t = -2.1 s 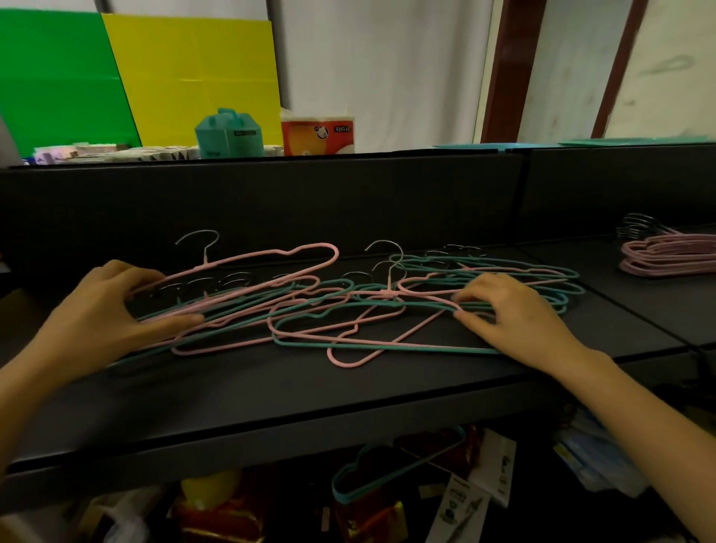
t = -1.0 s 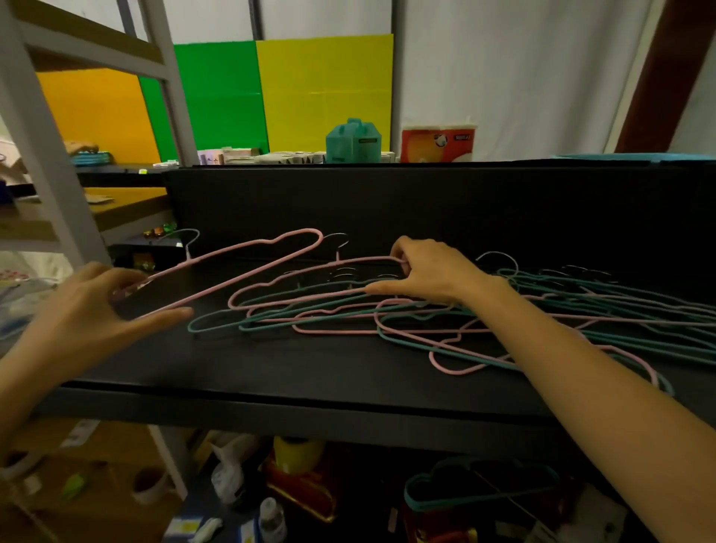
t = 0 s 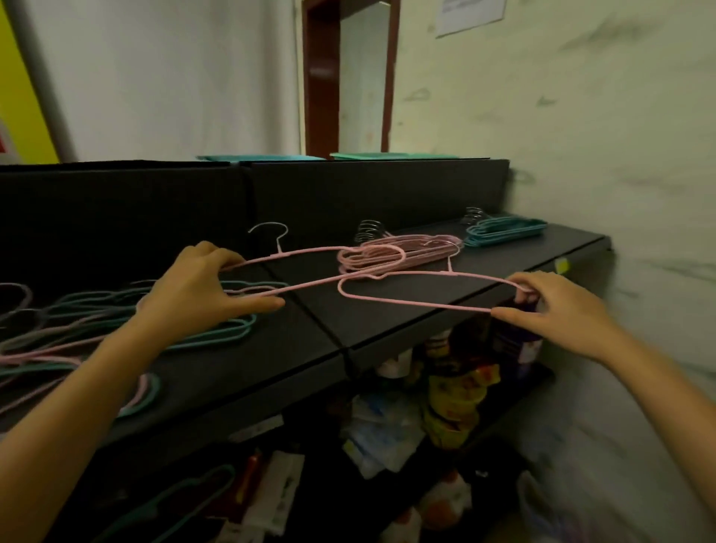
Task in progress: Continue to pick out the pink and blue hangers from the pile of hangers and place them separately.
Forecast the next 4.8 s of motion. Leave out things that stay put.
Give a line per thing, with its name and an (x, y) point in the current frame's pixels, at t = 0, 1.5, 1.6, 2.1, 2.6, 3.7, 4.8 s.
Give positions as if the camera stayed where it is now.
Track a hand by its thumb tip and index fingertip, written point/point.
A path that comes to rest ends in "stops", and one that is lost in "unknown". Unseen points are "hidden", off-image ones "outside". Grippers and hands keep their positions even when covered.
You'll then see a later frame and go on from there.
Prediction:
pink hanger: (302, 269) (415, 243) (416, 242) (405, 246) hidden hidden hidden
pink hanger: (436, 291) (465, 228) (447, 226) (402, 240) (420, 237) hidden hidden
left hand: (280, 304)/(247, 259) (413, 257)/(374, 233) (408, 255)/(369, 232) (364, 258)/(335, 241) (368, 263)/(342, 250) outside outside
right hand: (500, 307)/(500, 282) (515, 227)/(490, 218) (496, 225)/(471, 217) (435, 240)/(420, 226) (430, 246)/(412, 227) (63, 426)/(34, 396) outside

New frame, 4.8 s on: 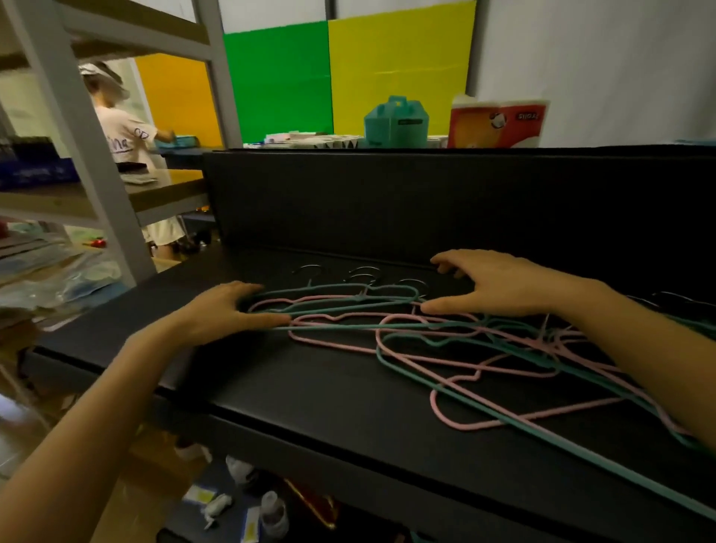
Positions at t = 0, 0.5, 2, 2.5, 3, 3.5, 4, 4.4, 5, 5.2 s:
teal hanger: (333, 305) (296, 244) outside hidden hidden hidden hidden hidden hidden hidden
left hand: (295, 318)/(269, 283) (258, 272)/(258, 242) outside unknown
right hand: (417, 307)/(424, 254) (379, 330)/(401, 279) unknown

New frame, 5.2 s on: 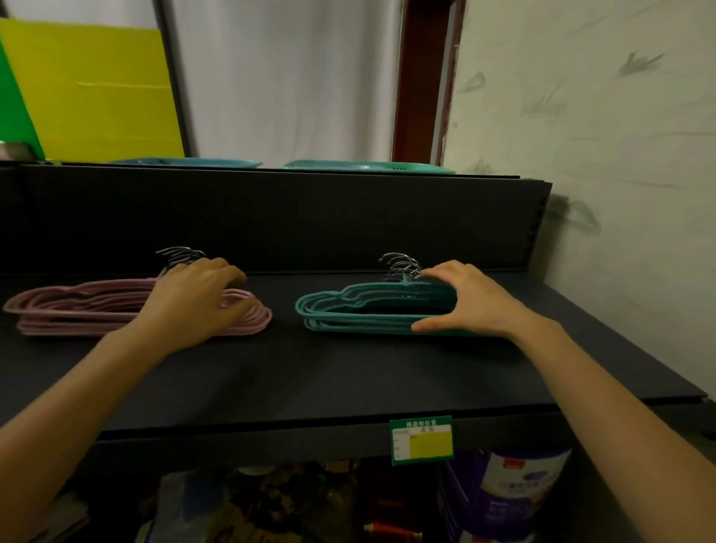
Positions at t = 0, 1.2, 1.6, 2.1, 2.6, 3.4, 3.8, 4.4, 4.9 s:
left hand: (259, 294)/(250, 267) outside outside outside outside outside outside outside outside
right hand: (409, 326)/(415, 267) outside outside outside outside outside outside outside outside

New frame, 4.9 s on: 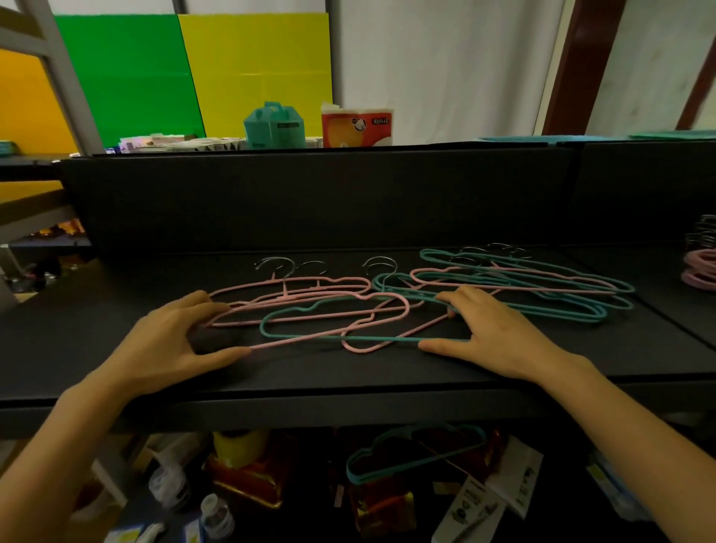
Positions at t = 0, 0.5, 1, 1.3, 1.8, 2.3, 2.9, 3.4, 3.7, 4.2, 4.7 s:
pink hanger: (293, 317) (276, 260) (582, 272) outside outside outside outside stops
teal hanger: (375, 318) (428, 292) outside outside outside outside outside outside outside outside hidden
left hand: (242, 356)/(241, 301) (227, 300)/(210, 263) (570, 302)/(502, 264) outside/(691, 272) outside outside outside outside outside outside outside
right hand: (415, 340)/(428, 288) (481, 326)/(489, 260) outside outside outside outside outside outside outside outside outside

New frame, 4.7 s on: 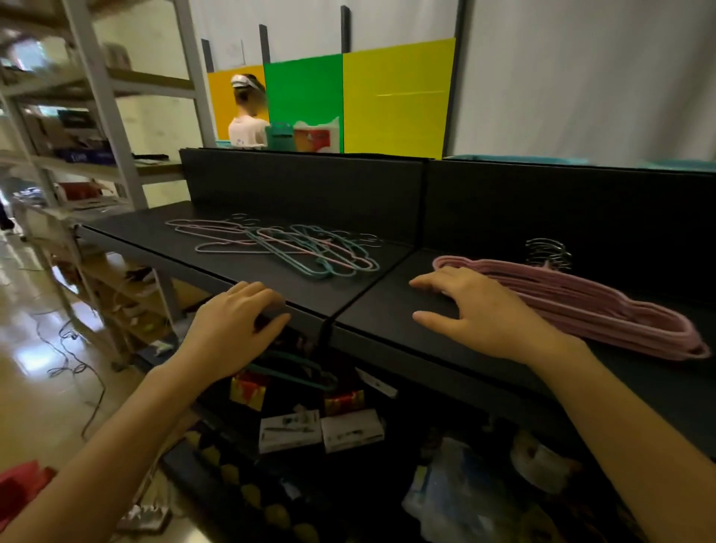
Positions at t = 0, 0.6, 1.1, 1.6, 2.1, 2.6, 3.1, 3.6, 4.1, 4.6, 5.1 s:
teal hanger: (333, 243) (333, 243) (324, 238) (338, 223) (338, 211) (325, 220) (397, 265) (638, 365) outside outside outside
pink hanger: (315, 244) (315, 244) (315, 244) (328, 255) (336, 257) (331, 249) (402, 271) (504, 299) (541, 288) (550, 286) (535, 286)
left hand: (291, 313)/(285, 302) (223, 285)/(225, 274) (256, 244)/(262, 234) (268, 233)/(274, 225) (282, 244)/(301, 230) (267, 236)/(300, 219) (325, 261)/(365, 233) (434, 297)/(448, 257) (484, 289)/(487, 250) (506, 283)/(505, 254) (658, 277)/(649, 254)
right hand: (409, 310)/(404, 270) (335, 259)/(357, 248) (317, 253)/(355, 263) (341, 232)/(373, 213) (334, 226)/(380, 218) (307, 243)/(367, 231) (380, 323)/(442, 298) outside outside outside outside

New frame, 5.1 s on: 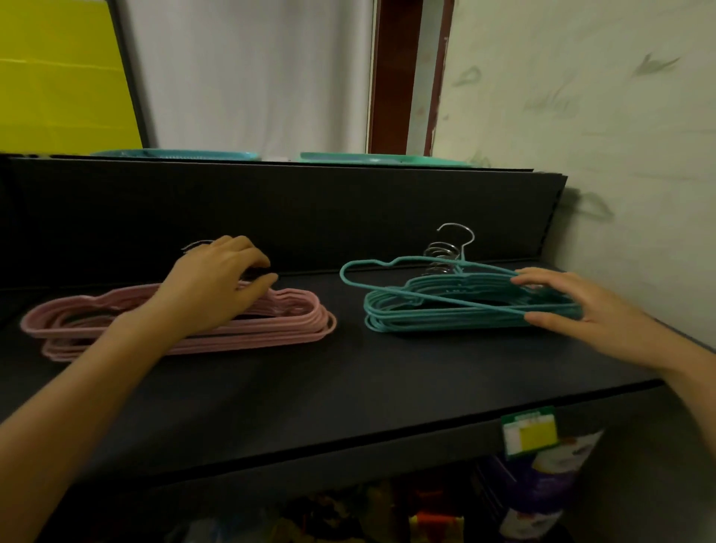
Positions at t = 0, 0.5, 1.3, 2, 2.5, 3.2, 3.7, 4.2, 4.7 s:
teal hanger: (459, 284) (482, 292) (476, 298) hidden hidden hidden hidden hidden hidden
left hand: (281, 271)/(276, 248) (352, 282)/(338, 269) (105, 403)/(78, 362) unknown
right hand: (530, 313)/(506, 276) (545, 307)/(515, 269) (277, 361)/(250, 316) outside outside outside outside outside unknown

